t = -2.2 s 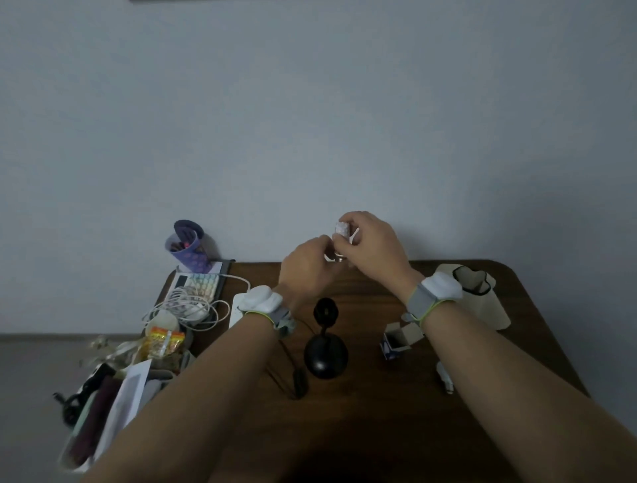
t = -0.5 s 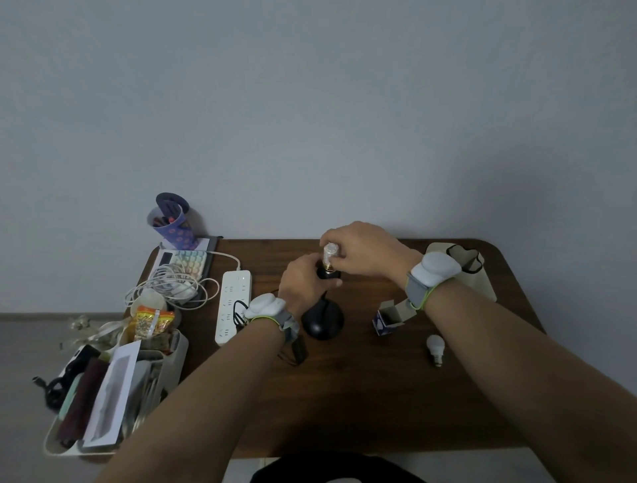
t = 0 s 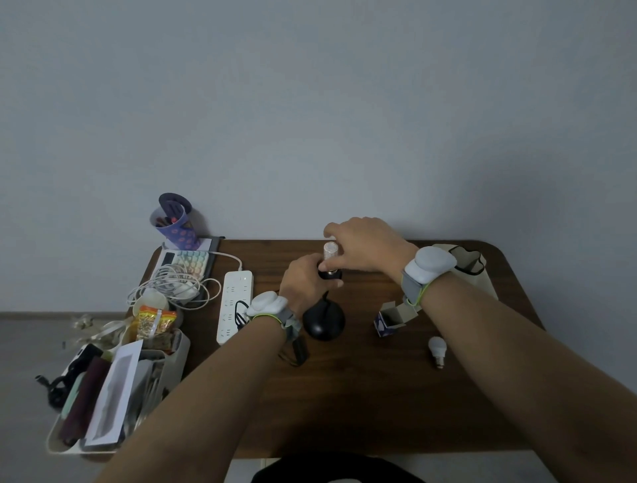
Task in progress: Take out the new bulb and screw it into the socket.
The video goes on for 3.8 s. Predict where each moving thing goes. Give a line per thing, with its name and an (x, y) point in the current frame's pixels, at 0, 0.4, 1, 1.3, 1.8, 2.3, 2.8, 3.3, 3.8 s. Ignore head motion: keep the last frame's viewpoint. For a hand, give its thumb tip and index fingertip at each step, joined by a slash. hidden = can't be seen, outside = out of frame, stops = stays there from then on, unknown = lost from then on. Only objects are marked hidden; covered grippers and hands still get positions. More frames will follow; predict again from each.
right hand: (320, 266)/(331, 237) (331, 258)/(336, 248) (325, 267)/(339, 249) (334, 261)/(337, 250) (332, 263)/(338, 248) (336, 261)/(325, 245) (330, 268)/(328, 242) (332, 261)/(333, 248) (335, 261)/(324, 246)

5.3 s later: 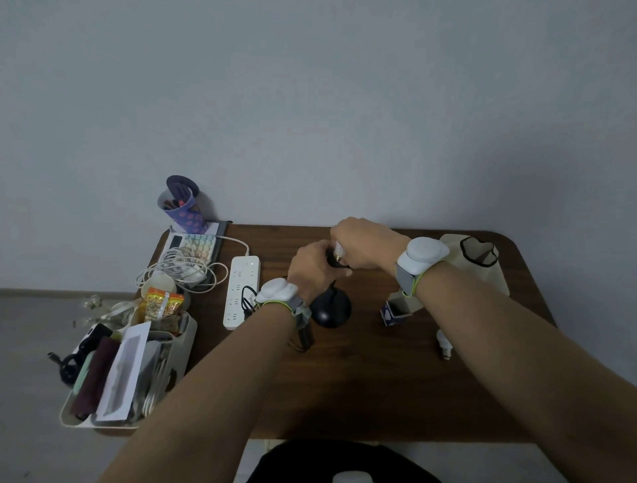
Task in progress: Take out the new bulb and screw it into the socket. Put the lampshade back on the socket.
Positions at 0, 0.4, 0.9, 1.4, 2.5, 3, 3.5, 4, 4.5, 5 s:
cream wavy lampshade with black trim: (477, 263) (477, 263) (477, 263) (505, 269) (520, 246) (531, 198) (505, 181) (449, 170) (391, 207) (386, 256)
left hand: (351, 273)/(338, 254) (354, 274)/(334, 243) (411, 226)/(391, 197) (455, 265)/(444, 239) (457, 274)/(447, 250) (444, 209)/(440, 172) (430, 177)/(426, 151) (374, 156)/(371, 141) (331, 181)/(320, 165) (329, 220)/(317, 204)
right hand: (346, 254)/(344, 246) (354, 271)/(337, 237) (383, 253)/(385, 228) (466, 264)/(473, 247) (497, 250)/(492, 246) (512, 204)/(507, 201) (496, 178)/(491, 174) (452, 148)/(481, 114) (401, 166)/(409, 150) (392, 201)/(399, 187)

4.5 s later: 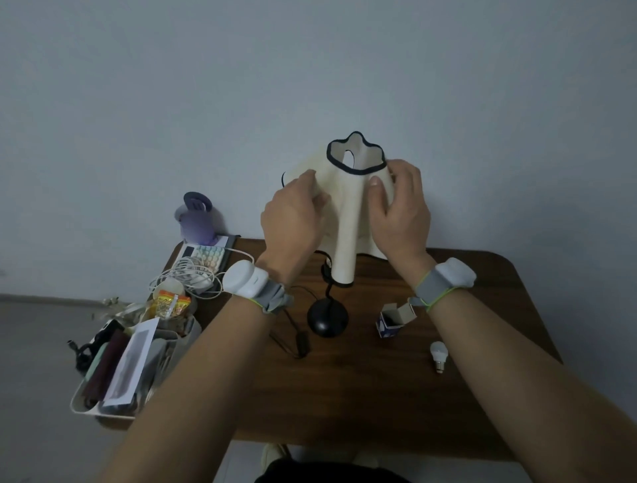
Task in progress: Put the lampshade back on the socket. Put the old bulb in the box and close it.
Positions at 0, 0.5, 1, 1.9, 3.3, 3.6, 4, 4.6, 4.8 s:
cream wavy lampshade with black trim: (345, 199) (343, 232) (337, 258) (334, 268) (338, 271) (345, 265) stops
left hand: (320, 191)/(312, 179) (318, 225)/(308, 212) (315, 253)/(306, 245) (315, 265)/(305, 250) (323, 246)/(307, 229) (358, 230)/(355, 208) (449, 280)/(451, 263) (420, 336)/(412, 315) (405, 324)/(397, 309)
right hand: (379, 180)/(387, 167) (372, 210)/(380, 199) (362, 238)/(369, 228) (359, 250)/(366, 239) (364, 242)/(372, 226) (404, 241)/(409, 227) (457, 271)/(462, 258) (447, 347)/(453, 321) (443, 354)/(450, 326)

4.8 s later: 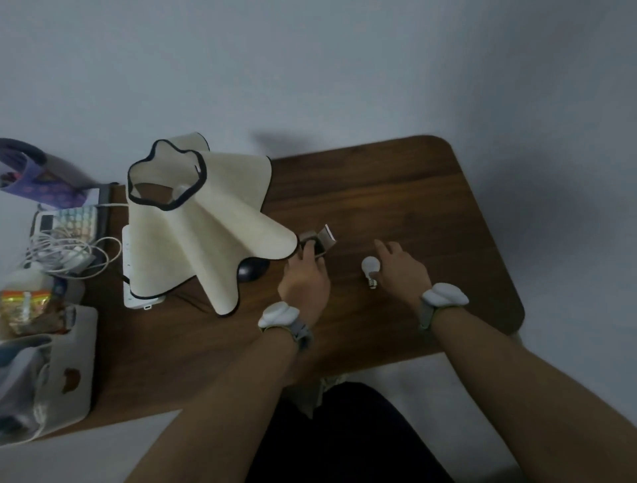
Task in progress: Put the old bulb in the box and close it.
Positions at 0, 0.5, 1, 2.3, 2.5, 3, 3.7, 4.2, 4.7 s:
round white light bulb: (371, 270) (366, 270) (346, 213) (331, 243) (333, 243) (336, 242) hidden hidden hidden
small blue cardboard bulb box: (316, 244) (322, 245) (333, 248) (333, 249) (334, 249) (338, 246) (340, 250) (344, 250) (347, 251)
left hand: (320, 257)/(312, 239) (319, 249)/(309, 236) (331, 253)/(320, 237) (340, 251)/(319, 230) (343, 255)/(322, 226) (343, 254)/(331, 233) (336, 247)/(334, 241) (338, 252)/(335, 242) (349, 262)/(338, 234)
right hand: (372, 272)/(378, 239) (370, 270)/(368, 263) (342, 219)/(350, 200) (337, 246)/(333, 237) (341, 245)/(335, 237) (346, 234)/(344, 222) (342, 240)/(341, 236) (341, 239)/(349, 249) (348, 242)/(355, 249)

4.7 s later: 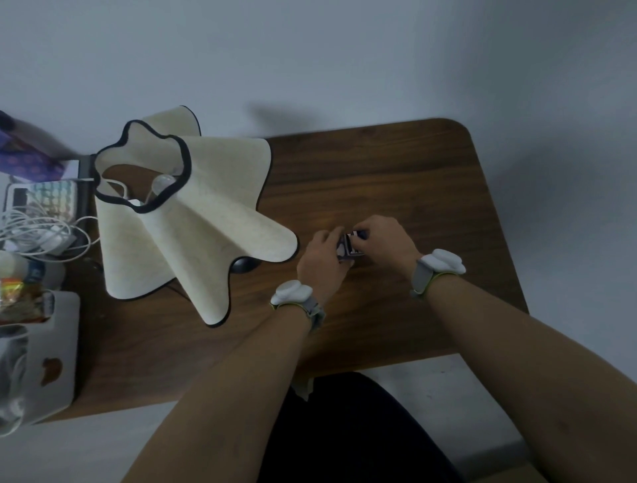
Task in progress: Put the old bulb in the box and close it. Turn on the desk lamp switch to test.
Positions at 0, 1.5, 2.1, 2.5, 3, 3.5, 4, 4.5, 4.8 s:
black inline lamp cord switch: hidden hidden hidden hidden hidden (206, 290) (206, 290) (203, 302) (188, 302)
left hand: (351, 259)/(341, 227) (352, 241)/(346, 222) (352, 244)/(343, 227) (348, 256)/(335, 236) (324, 299)/(301, 266) (228, 324)/(200, 300) (224, 326)/(220, 293) (220, 313)/(195, 309) (191, 306)/(185, 308)
right hand: (352, 237)/(359, 246) (359, 247)/(359, 216) (361, 254)/(355, 218) (363, 256)/(374, 221) (337, 291)/(353, 278) (251, 319)/(254, 282) (235, 331)/(243, 294) (234, 324)/(243, 287) (226, 326)/(236, 290)

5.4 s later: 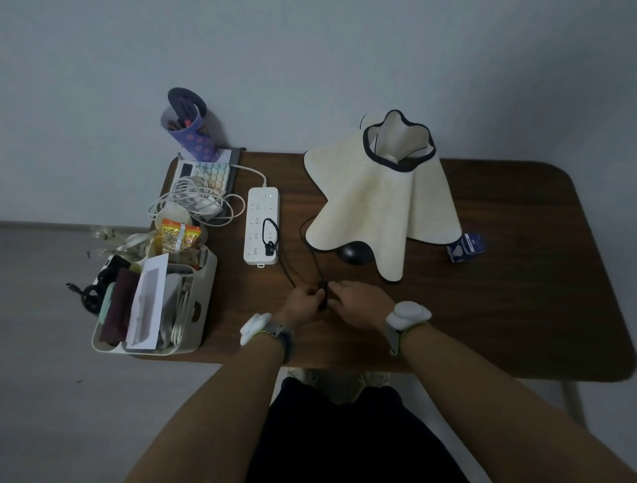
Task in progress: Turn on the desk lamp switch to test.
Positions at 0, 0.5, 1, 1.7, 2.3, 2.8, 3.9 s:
black inline lamp cord switch: (322, 296) (326, 293) (334, 293) (334, 292) (335, 292) (336, 291) (339, 285)
left hand: (323, 291)/(326, 300) (324, 288)/(333, 288) (331, 295)/(339, 292) (332, 295)/(342, 292) (334, 297)/(345, 292) (332, 297)/(339, 286) (330, 293)/(331, 284)
right hand: (330, 299)/(332, 280) (333, 292)/(336, 274) (341, 293)/(343, 272) (343, 294)/(339, 286) (345, 293)/(341, 278) (345, 294)/(343, 270) (346, 297)/(347, 273)

